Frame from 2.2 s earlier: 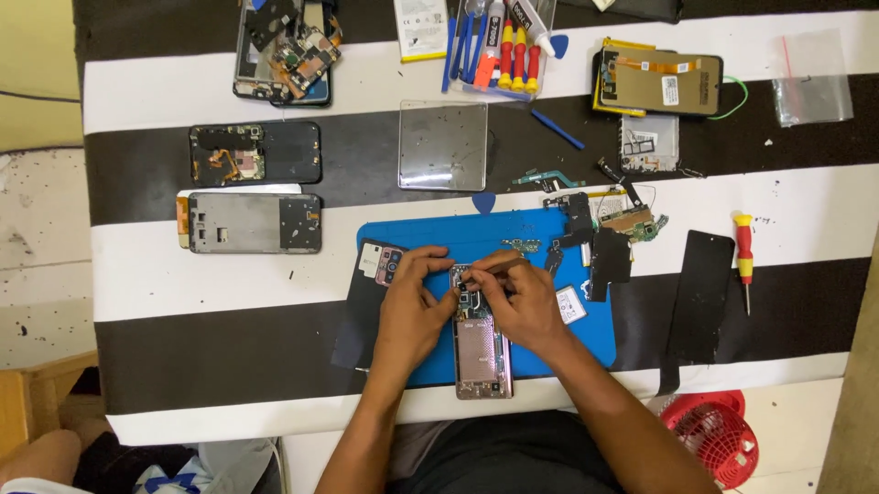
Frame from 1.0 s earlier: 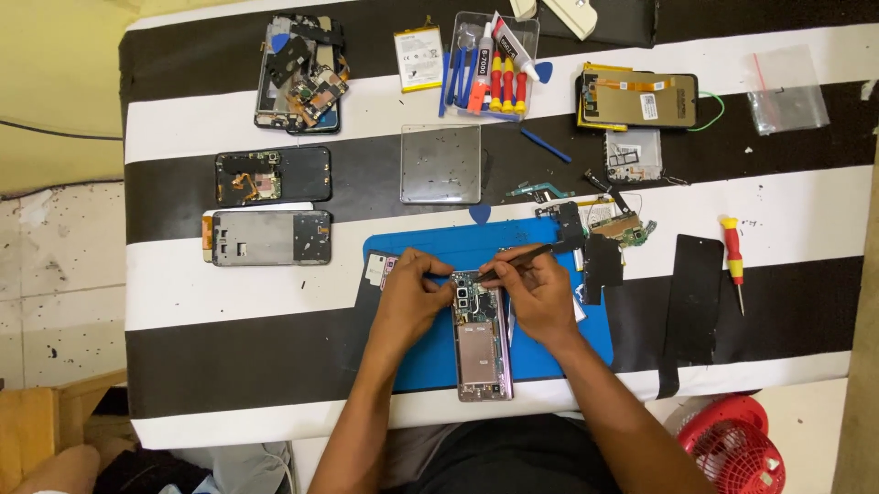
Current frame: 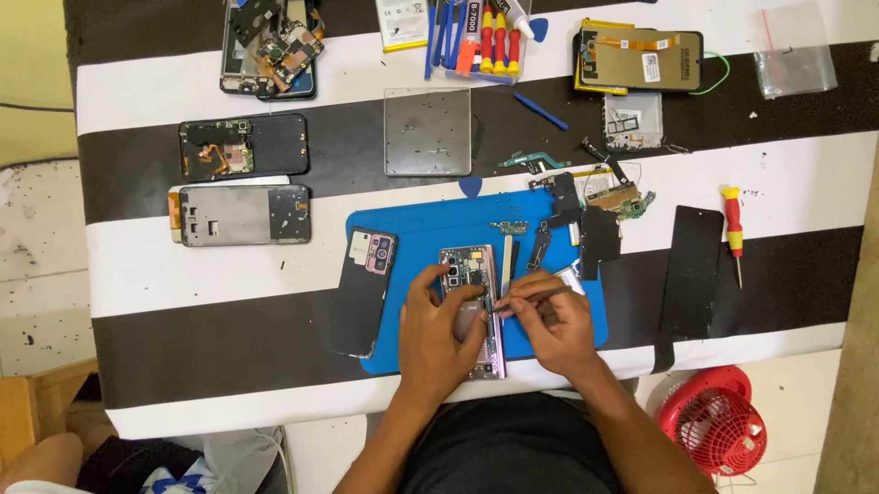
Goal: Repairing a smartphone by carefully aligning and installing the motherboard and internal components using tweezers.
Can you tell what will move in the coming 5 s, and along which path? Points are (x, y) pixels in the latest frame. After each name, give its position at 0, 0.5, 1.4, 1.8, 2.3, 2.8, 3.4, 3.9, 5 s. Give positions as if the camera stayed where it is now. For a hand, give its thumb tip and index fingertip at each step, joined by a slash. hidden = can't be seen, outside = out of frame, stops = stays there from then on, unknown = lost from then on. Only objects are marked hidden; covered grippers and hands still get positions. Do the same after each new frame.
black tweezers: (530, 299) (539, 299) (539, 297) (538, 296) (539, 294) (548, 288) (547, 286) (545, 288) (499, 271)
left hand: (481, 315)/(478, 291) (488, 330)/(464, 279) (486, 335)/(454, 268) (484, 335)/(453, 270) (488, 331)/(451, 268) (483, 310)/(442, 262) (483, 312)/(446, 265) (485, 309)/(451, 271) (447, 330)/(450, 300)
right hand: (514, 295)/(513, 297) (523, 301)/(520, 295) (523, 297)/(521, 293) (524, 298)/(521, 294) (523, 294)/(521, 290) (537, 289)/(532, 285) (536, 288)/(531, 283) (534, 289)/(529, 285) (475, 279)/(479, 272)

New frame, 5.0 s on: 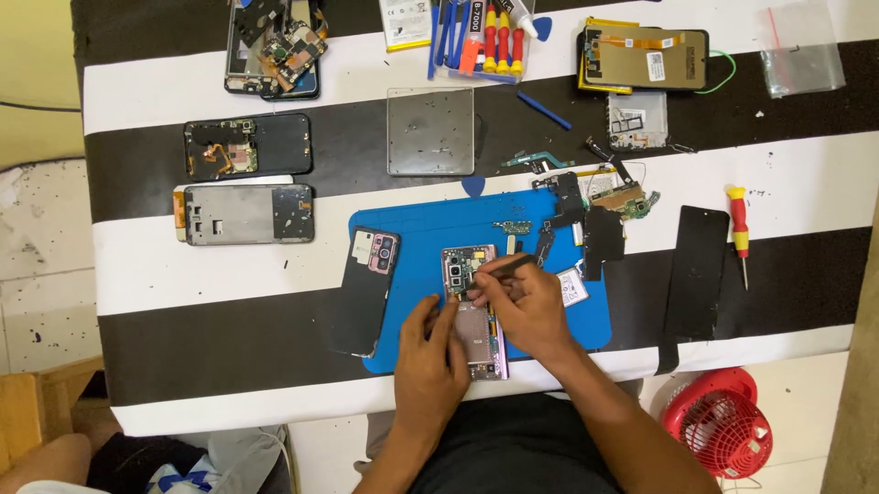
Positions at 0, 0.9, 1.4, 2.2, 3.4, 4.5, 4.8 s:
right hand: (479, 279)/(482, 273) (477, 280)/(479, 272) (482, 278)/(483, 269) (493, 270)/(492, 264) stops

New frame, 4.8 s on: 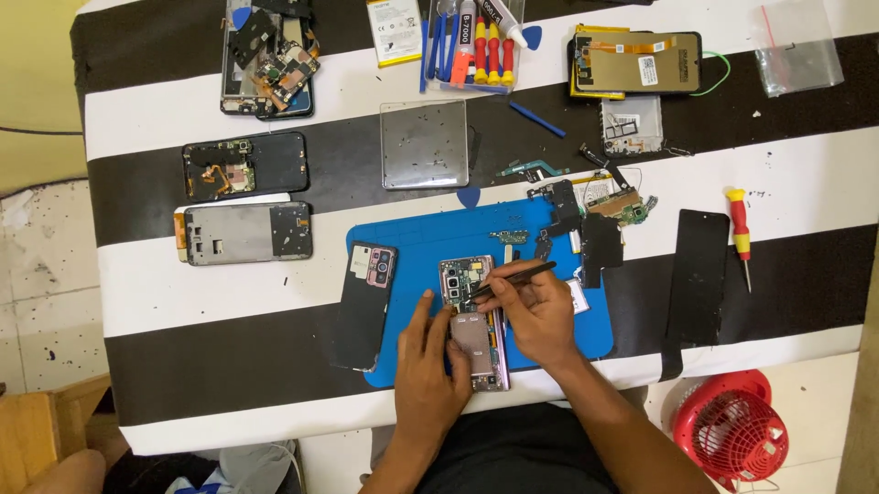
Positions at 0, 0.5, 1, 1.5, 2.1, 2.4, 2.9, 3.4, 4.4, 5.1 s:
black tweezers: (514, 279) (514, 279) (500, 286) (497, 286) (497, 286) (497, 283) (496, 286) (505, 280) (520, 284) (524, 283)
right hand: (495, 283)/(492, 275) (495, 282)/(492, 274) (475, 296)/(475, 288) (475, 294)/(477, 287) (476, 294)/(478, 289) (477, 292)/(478, 286) (476, 294)/(479, 289) (483, 286)/(482, 280) (501, 285)/(498, 281) (505, 285)/(501, 282)

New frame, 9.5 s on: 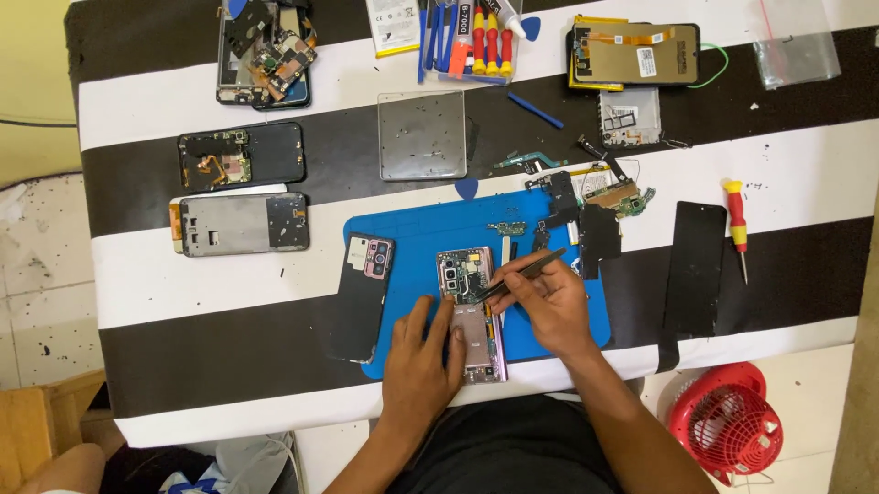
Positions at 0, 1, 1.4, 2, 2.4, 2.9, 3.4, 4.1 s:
opened pink smartphone chassis: (471, 316) (470, 316) (473, 318) (464, 328) (462, 320) (474, 316) (466, 314) (453, 303)
black tweezers: (522, 273) (522, 273) (553, 277) (576, 257) (511, 273) (545, 258) (518, 298) (492, 282)
flat metal pry tool: (505, 255) (505, 255) (505, 255) (505, 255) (504, 252) (544, 245) stops
narrow black speaker module: (540, 237) (540, 237) (540, 237) (540, 237) (539, 238) (547, 235) (557, 231) (557, 231)
left hand: (458, 331)/(451, 300) (451, 337)/(446, 307) (413, 312)/(493, 276) (422, 324)/(458, 283) (428, 342)/(451, 264) (436, 334)/(451, 254) (477, 374)/(419, 319) (392, 247)/(455, 232)
right hand: (508, 278)/(500, 272) (506, 279)/(499, 272) (545, 275)/(540, 273) (570, 247)/(557, 256) (502, 280)/(523, 282) (540, 266)/(558, 258) (503, 313)/(504, 278) (475, 293)/(476, 305)

